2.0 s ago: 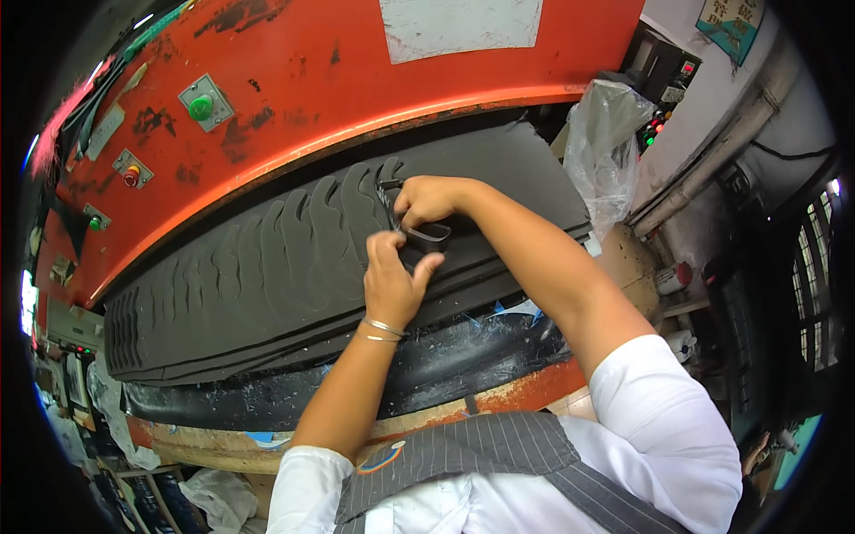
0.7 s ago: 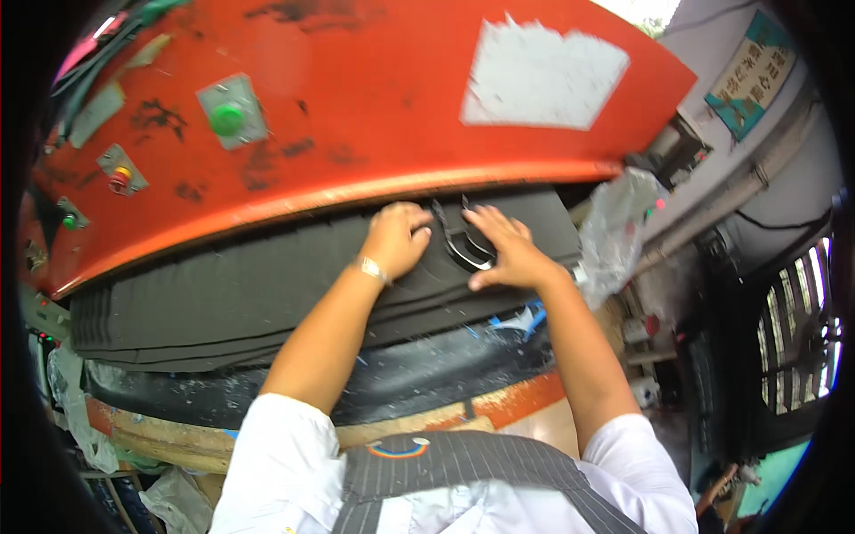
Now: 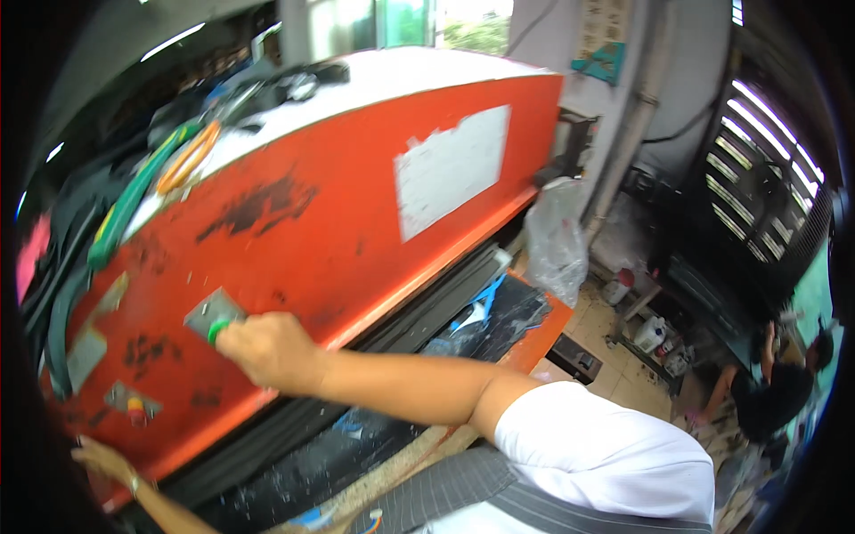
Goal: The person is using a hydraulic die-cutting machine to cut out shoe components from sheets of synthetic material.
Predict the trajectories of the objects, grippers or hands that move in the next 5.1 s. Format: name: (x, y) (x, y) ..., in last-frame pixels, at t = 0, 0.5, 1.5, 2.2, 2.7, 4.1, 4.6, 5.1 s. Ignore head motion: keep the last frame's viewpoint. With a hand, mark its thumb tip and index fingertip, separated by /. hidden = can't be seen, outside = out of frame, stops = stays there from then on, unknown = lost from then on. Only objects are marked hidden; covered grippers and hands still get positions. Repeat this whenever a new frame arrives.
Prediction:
curved metal cutting die: hidden hidden hidden (468, 341) hidden outside hidden hidden
stack of dark gray foam sheets: (367, 344) (367, 344) (340, 405) (496, 287) stops
sliding cutting table with black mat: (387, 407) (387, 407) (427, 476) (520, 405) stops
right hand: (234, 350)/(233, 345) (379, 490)/(366, 480) (494, 469)/(488, 444) (472, 367)/(473, 339) (562, 358)/(529, 328) outside outside (467, 464)/(459, 435)

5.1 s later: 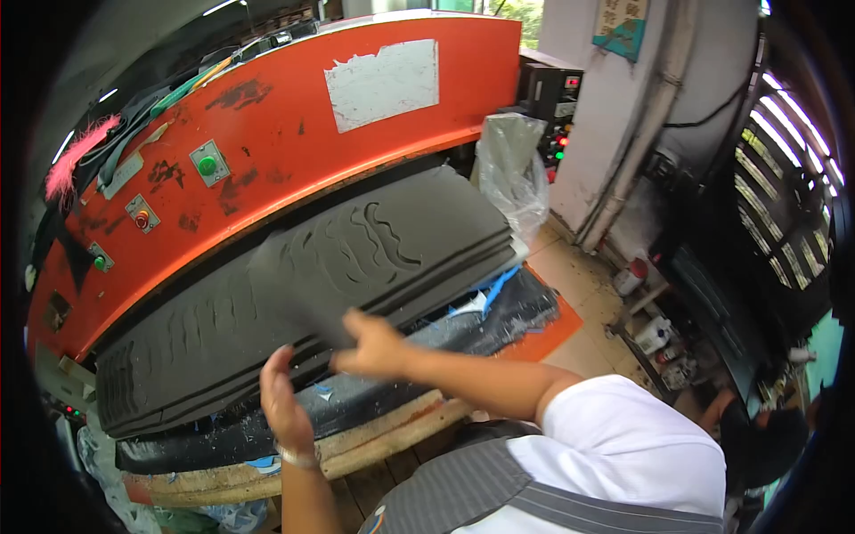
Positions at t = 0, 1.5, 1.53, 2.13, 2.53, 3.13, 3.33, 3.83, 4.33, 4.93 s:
clear plastic bag: (512, 174) (512, 174) (512, 174) (512, 174) (495, 178) (531, 177) (551, 176) (533, 165) (539, 165) (533, 136)
bunch of wavy gray foam pieces: (387, 238) (396, 173) (405, 165) (565, 132) (490, 177) (546, 183) (560, 154) (546, 163) (534, 152) (605, 138)
small bunch of wavy gray foam pieces: (358, 247) hidden hidden (370, 236) (427, 204) (544, 133) (516, 157) (519, 175) (526, 169) (515, 136)
left hand: (287, 373)/(288, 348) (336, 215)/(309, 234) (339, 219)/(309, 237) (350, 222)/(319, 233) (397, 232)/(388, 218) (538, 122)/(524, 122) (505, 147)/(487, 149) (520, 175)/(514, 175) (527, 172)/(519, 164) (504, 133)/(497, 131)
right hand: (336, 360)/(347, 332) (383, 197)/(381, 180) (395, 194)/(390, 173) (547, 137)/(559, 126) (488, 204)/(498, 186) (552, 202)/(552, 195) (573, 179)/(576, 178) (553, 193)/(552, 183) (545, 189)/(547, 179) (602, 149)/(592, 134)

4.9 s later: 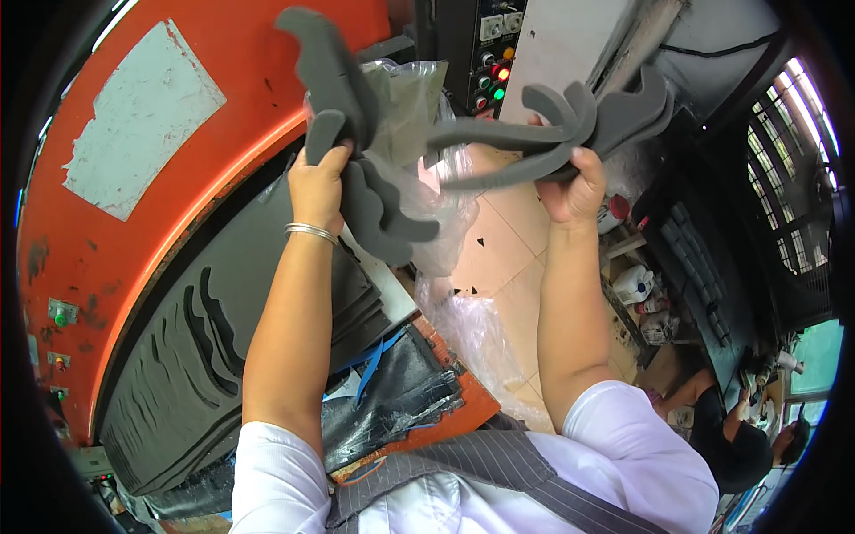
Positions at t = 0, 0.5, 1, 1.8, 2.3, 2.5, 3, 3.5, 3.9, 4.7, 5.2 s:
clear plastic bag: (407, 167) (407, 167) (407, 167) (408, 181) (414, 215) (420, 195) (418, 176) (406, 167) (402, 158) (396, 158) (459, 157)
bunch of wavy gray foam pieces: (568, 133) (543, 205) (556, 303) (515, 167) (451, 118) (499, 105) (553, 173) (543, 197) (586, 217) (590, 260) (629, 242)
small bunch of wavy gray foam pieces: (350, 167) (441, 247) (497, 254) hidden hidden hidden hidden hidden hidden hidden hidden
left hand: (347, 143)/(342, 136) (443, 216)/(437, 195) (491, 296)/(477, 272) (446, 298)/(444, 292) (436, 347)/(434, 325) (436, 330)/(444, 306) (491, 305)/(497, 297) (454, 285)/(465, 275) (385, 185)/(386, 173) (406, 226)/(402, 196) (540, 239)/(532, 228)
right hand: (558, 153)/(540, 115) (528, 240)/(514, 200) (505, 352)/(505, 309) (503, 151)/(470, 148) (437, 152)/(443, 118) (476, 127)/(481, 104) (600, 224)/(531, 131) (545, 203)/(526, 172) (589, 225)/(569, 191) (585, 281)/(567, 250) (628, 266)/(605, 215)

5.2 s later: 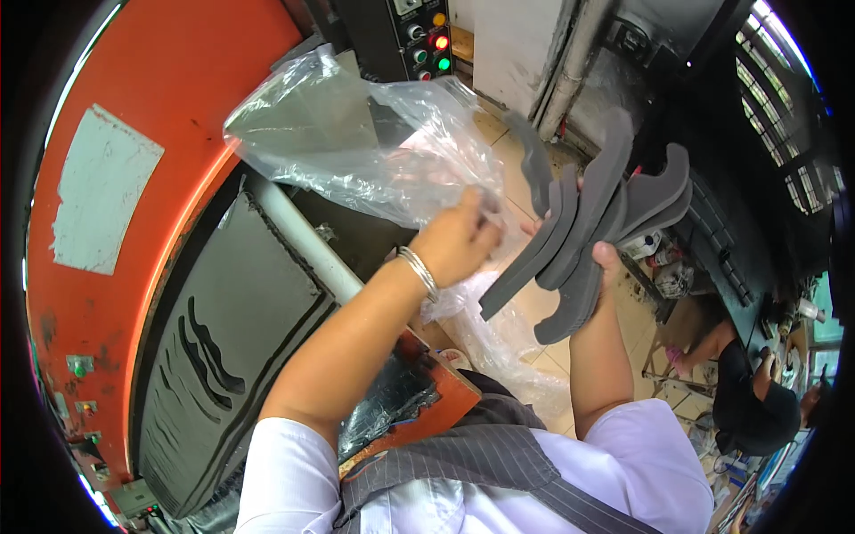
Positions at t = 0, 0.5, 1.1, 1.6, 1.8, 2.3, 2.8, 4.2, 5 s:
clear plastic bag: (381, 154) (383, 197) (376, 199) (373, 171) (349, 157) (412, 185) (404, 162) (357, 148) (361, 179)
bunch of wavy gray foam pieces: (588, 220) (534, 183) (360, 282) (423, 170) (403, 182) (428, 214) (406, 208) hidden hidden
left hand: (496, 223)/(488, 210) (374, 307)/(366, 308) (369, 347)/(368, 346) (422, 329)/(415, 323) (402, 311)/(395, 306) (361, 229)/(339, 174) (321, 127)/(316, 130) (343, 229)/(333, 203) (187, 404)/(180, 395)
right hand: (599, 244)/(572, 183) (557, 189)/(531, 135) (411, 317)/(394, 294) (414, 172)/(418, 166) (368, 157)/(394, 153) (460, 243)/(471, 197) (445, 145)/(437, 98) (493, 113)/(482, 84) (184, 365)/(210, 368)

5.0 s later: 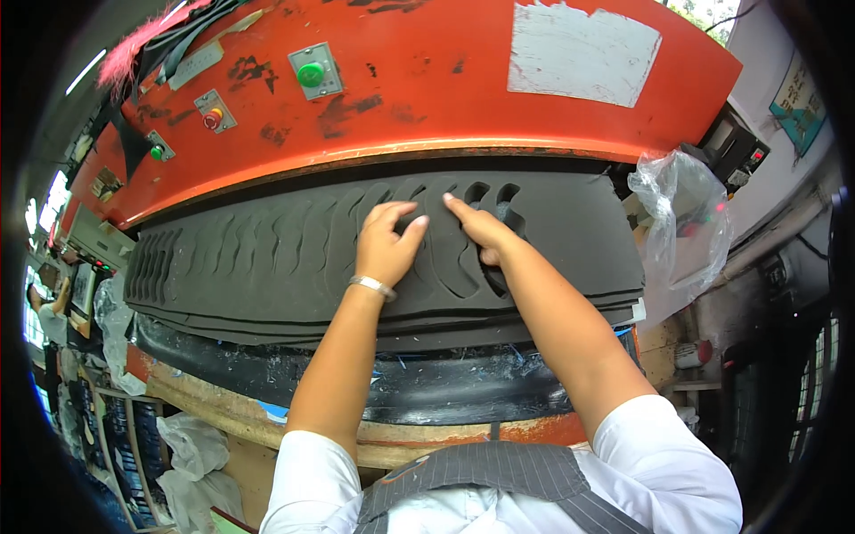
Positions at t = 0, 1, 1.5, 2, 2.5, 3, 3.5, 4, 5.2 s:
clear plastic bag: (681, 227) (681, 227) (681, 227) (681, 227) (681, 227) (681, 227) (681, 227) (681, 227) (670, 199)
thick bunch of wavy gray foam pieces: hidden (499, 402) (473, 255) (476, 320) (220, 268) (284, 250) (309, 243) (285, 221) (481, 162)
handful of wavy gray foam pieces: hidden hidden hidden (354, 272) (384, 246) (382, 253) (345, 254) (338, 228) (655, 232)
left hand: (422, 222)/(412, 208) (461, 438)/(454, 396) (487, 270)/(452, 216) (472, 389)/(461, 353) (214, 273)/(229, 244) (281, 231)/(271, 222) (309, 217)/(305, 220) (287, 187)/(294, 202) (495, 230)/(482, 192)
right hand: (448, 193)/(439, 221) (414, 205)/(424, 219) (478, 203)/(451, 193) (471, 240)/(424, 267) (352, 231)/(387, 226) (379, 227)/(385, 222) (299, 229)/(346, 226) (291, 209)/(312, 210) (644, 250)/(648, 243)

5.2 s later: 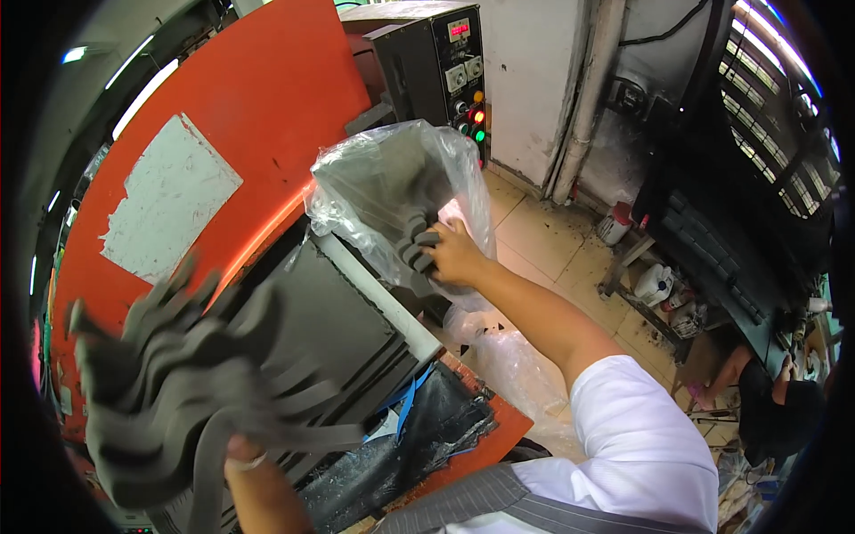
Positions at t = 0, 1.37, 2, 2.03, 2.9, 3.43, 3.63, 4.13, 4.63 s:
clear plastic bag: (401, 200) (437, 208) stops
stack of curved gray foam pieces: hidden (211, 503) (212, 481) (210, 486) (179, 510) (194, 494) (191, 489) (144, 513) (196, 476)
stack of wavy gray foam pieces: hidden (206, 487) (203, 494) (202, 495) outside (178, 511) (175, 505) (177, 507) (171, 530)
left hand: (241, 428)/(215, 408) (194, 475)/(198, 475) (194, 497)/(194, 479) (193, 500)/(189, 480) outside (174, 509)/(176, 506) (165, 498)/(170, 501) (167, 499)/(173, 495) (163, 531)/(165, 522)
right hand: (421, 274)/(421, 261) (217, 505)/(211, 486) (206, 480)/(202, 458) (209, 482)/(201, 468) (169, 508)/(171, 489) (187, 499)/(198, 482) (184, 495)/(195, 481) (145, 514)/(135, 489) (190, 483)/(203, 459)

